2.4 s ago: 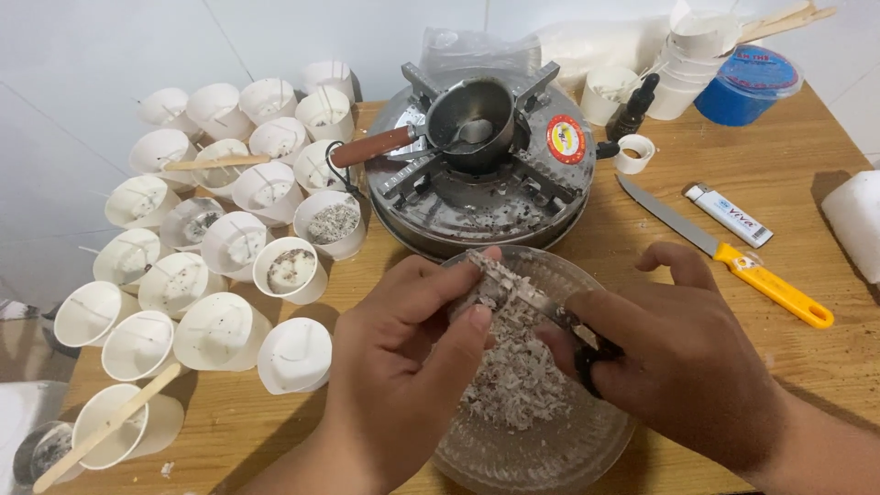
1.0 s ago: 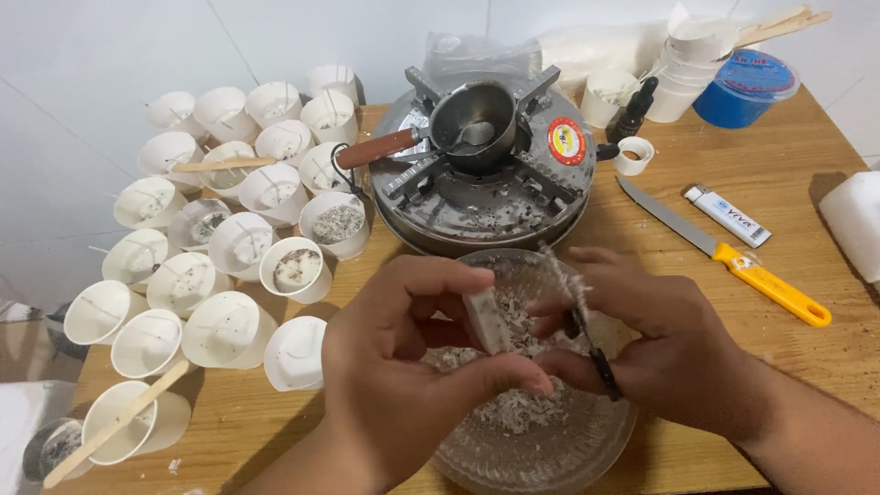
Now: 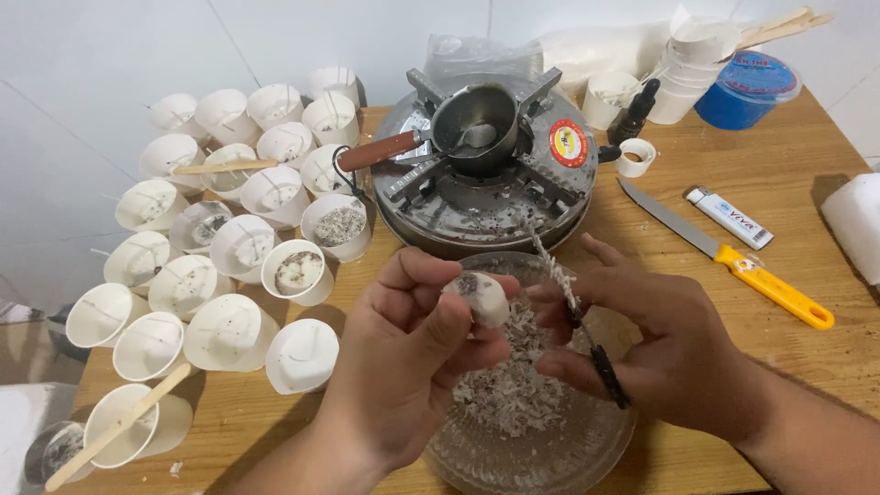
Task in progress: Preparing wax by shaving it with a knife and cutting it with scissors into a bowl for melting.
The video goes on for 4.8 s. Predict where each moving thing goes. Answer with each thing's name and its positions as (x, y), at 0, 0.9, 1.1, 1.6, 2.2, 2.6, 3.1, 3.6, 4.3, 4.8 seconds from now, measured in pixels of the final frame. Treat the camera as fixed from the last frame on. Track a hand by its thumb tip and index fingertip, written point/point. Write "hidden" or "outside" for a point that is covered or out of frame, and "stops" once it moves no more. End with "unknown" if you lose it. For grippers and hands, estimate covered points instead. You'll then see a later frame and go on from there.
small whitish wax piece: (480, 297) (494, 300) (506, 313) (511, 317) (504, 311) (492, 307) (481, 305) (479, 297) stops
black-handled scissors: (577, 319) (570, 321) (570, 325) stops
left hand: (458, 299)/(454, 282) (501, 339)/(465, 279) (528, 347)/(478, 303) (536, 354)/(489, 316) (508, 333)/(493, 288) (503, 329)/(477, 270) (490, 325)/(468, 258) (485, 324)/(464, 276) (486, 313)/(462, 267) (489, 315)/(472, 260)
right hand: (542, 364)/(538, 300) (544, 324)/(563, 290) (546, 325)/(561, 296) (547, 340)/(566, 318) (533, 354)/(565, 329) (541, 343)/(565, 324) (545, 340)/(565, 320) (539, 345)/(563, 327) (538, 340)/(565, 328) (547, 328)/(566, 322)

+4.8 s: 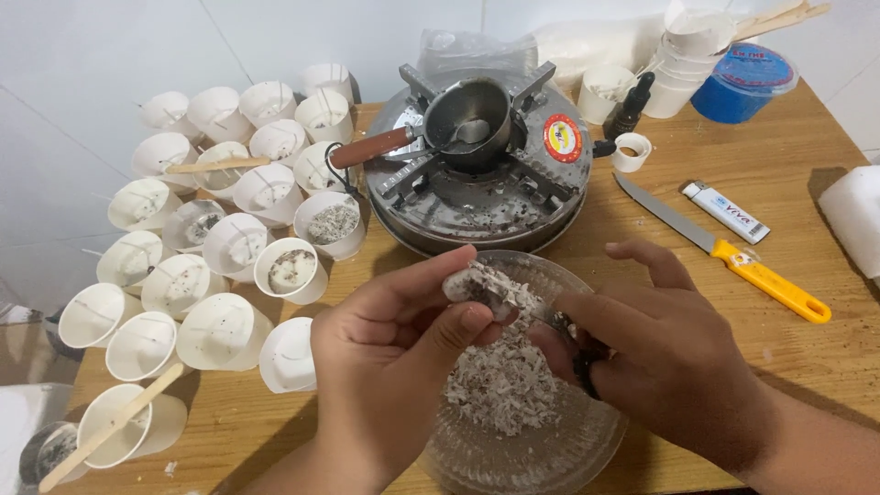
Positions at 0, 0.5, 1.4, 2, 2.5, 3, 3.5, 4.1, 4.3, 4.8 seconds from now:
small whitish wax piece: (470, 287) (474, 289) (486, 299) (486, 298) (490, 303) (493, 312) (485, 293) (468, 287) (477, 291) (474, 282)
black-handled scissors: (558, 325) (554, 323) (560, 325) (560, 326) (559, 327) (560, 330) (581, 313) (568, 324) stops
left hand: (481, 312)/(465, 257) (492, 319)/(481, 264) (501, 323)/(503, 285) (499, 321)/(507, 273) (503, 327)/(517, 307) (505, 327)/(520, 266) (474, 303)/(497, 251) (442, 292)/(461, 232) (450, 292)/(465, 249) (448, 291)/(452, 255)
right hand: (541, 325)/(560, 318) (532, 332)/(555, 318) (542, 330)/(563, 321) (538, 331)/(558, 316) (537, 334)/(560, 320) (532, 335)/(557, 321) (546, 326)/(573, 313) (531, 359)/(547, 325) stops

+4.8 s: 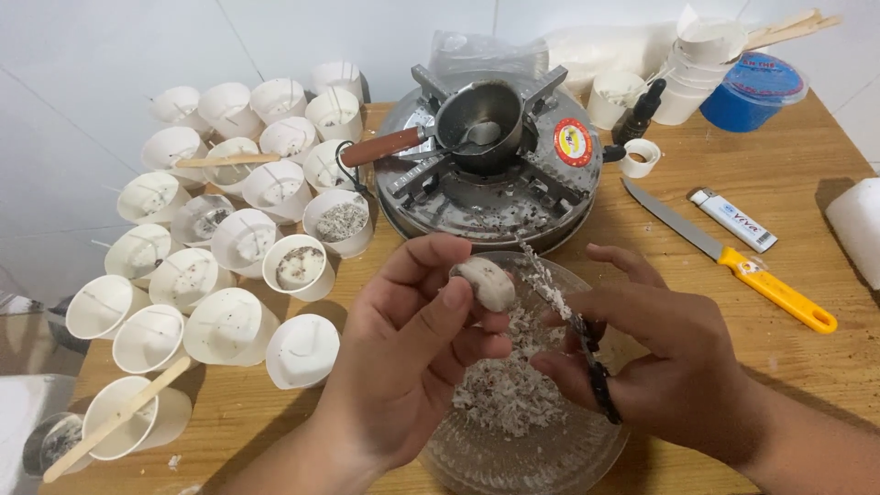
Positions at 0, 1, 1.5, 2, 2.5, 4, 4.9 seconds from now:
small whitish wax piece: (485, 283) (473, 307) (467, 284) (479, 292) (451, 247) (456, 257) (459, 257)
black-handled scissors: (576, 326) (600, 272) (648, 272) (625, 299) (582, 260) (538, 313) (538, 309)
left hand: (460, 291)/(464, 255) (483, 327)/(453, 263) (475, 306)/(453, 256) (484, 325)/(453, 258) (433, 255)/(459, 239) (449, 272)/(442, 232) (453, 271)/(448, 229)
right hand: (533, 360)/(558, 325) (573, 292)/(603, 242) (738, 278)/(701, 233) (639, 331)/(671, 282) (563, 315)/(582, 263) (504, 328)/(521, 303) (506, 326)/(522, 309)

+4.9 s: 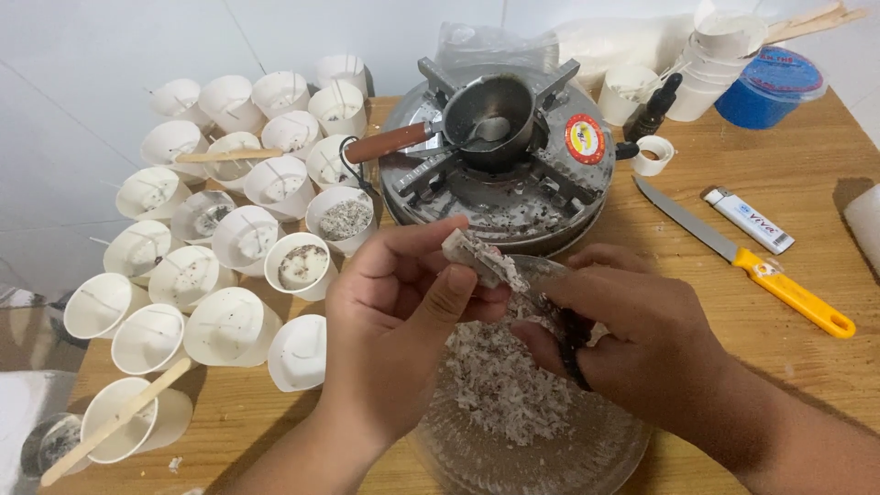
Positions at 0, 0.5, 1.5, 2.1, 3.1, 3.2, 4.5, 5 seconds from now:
small whitish wax piece: (470, 257) (480, 262) (484, 265) (482, 263) (486, 270) stops
left hand: (464, 272)/(459, 228) (472, 278)/(469, 236) (476, 282)/(471, 243) (479, 283)/(467, 248) (480, 292)/(471, 253) (481, 295)/(469, 256) stops
right hand: (516, 327)/(533, 311) (511, 336)/(523, 305) (506, 347)/(525, 309) (508, 340)/(560, 333) (508, 333)/(513, 299) (499, 336)/(501, 279) (508, 341)/(546, 334) (507, 348)/(530, 321)

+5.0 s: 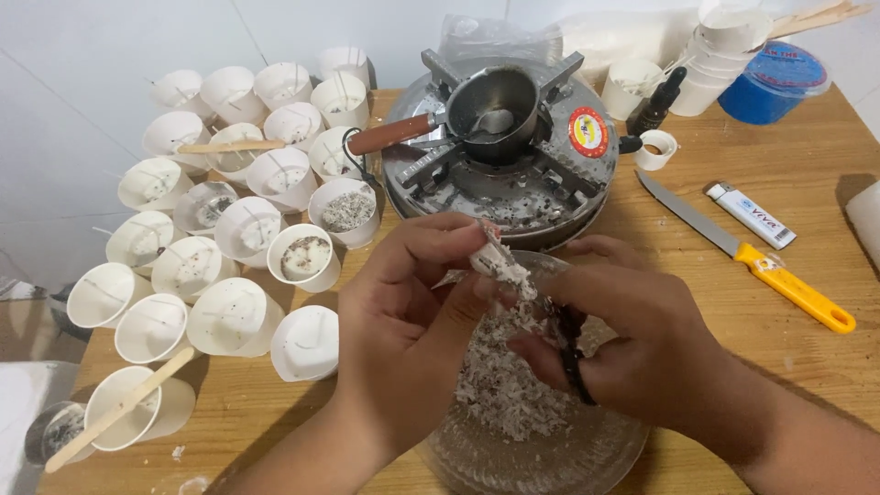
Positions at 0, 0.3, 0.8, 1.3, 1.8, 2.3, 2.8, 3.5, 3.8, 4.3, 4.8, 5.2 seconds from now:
small whitish wax piece: (490, 263) (483, 261) (490, 261) (484, 259) (481, 254) (476, 252) (472, 253) (480, 254) (485, 258) (490, 258) (478, 253) (479, 266)
black-handled scissors: (554, 315) (549, 304) (554, 315) (550, 304) (547, 303) (552, 316) (547, 306) (556, 317) (551, 306) (555, 312) (571, 301) (559, 308)
left hand: (484, 280)/(470, 249) (480, 278)/(468, 252) (486, 285)/(472, 250) (493, 288)/(469, 251) (486, 281)/(467, 238) (476, 272)/(464, 231) (476, 271)/(464, 231) (476, 270)/(471, 225) (484, 280)/(478, 237) (487, 283)/(480, 234) (483, 291)/(466, 223) (486, 297)/(463, 240)
right hand: (510, 339)/(533, 313) (515, 326)/(552, 323) (509, 340)/(520, 301) (513, 329)/(547, 317) (513, 337)/(536, 314) (503, 354)/(505, 272) (513, 336)/(515, 289) (506, 343)/(508, 268) (516, 326)/(515, 276) (512, 335)/(526, 299) (520, 336)/(571, 319) (516, 338)/(539, 304)

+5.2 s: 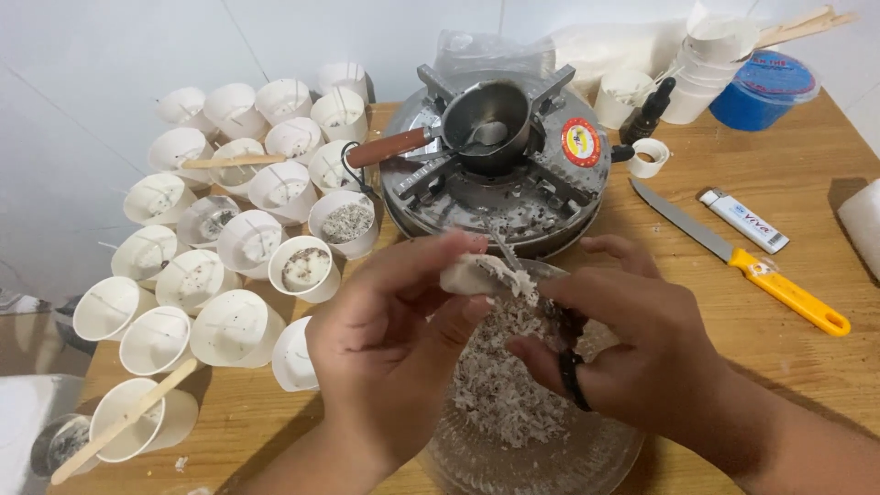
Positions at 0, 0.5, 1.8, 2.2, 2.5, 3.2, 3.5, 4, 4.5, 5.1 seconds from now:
small whitish wax piece: (472, 276) (482, 289) (499, 282) (486, 278) (484, 273) (476, 268) (484, 274) stops
left hand: (479, 307)/(456, 252) (495, 316)/(465, 286) (508, 313)/(485, 264) (497, 310)/(475, 257) (494, 300)/(476, 251) (487, 296)/(460, 255) (494, 304)/(473, 252) (495, 306)/(479, 247) (493, 302)/(476, 240) (485, 295)/(478, 230)
right hand: (511, 346)/(533, 313) (511, 342)/(563, 341) (526, 341)/(529, 290) (523, 358)/(521, 284) (517, 341)/(518, 270) (521, 339)/(521, 286) (518, 347)/(519, 283) (521, 357)/(516, 273) (521, 339)/(528, 306) (522, 336)/(520, 286)

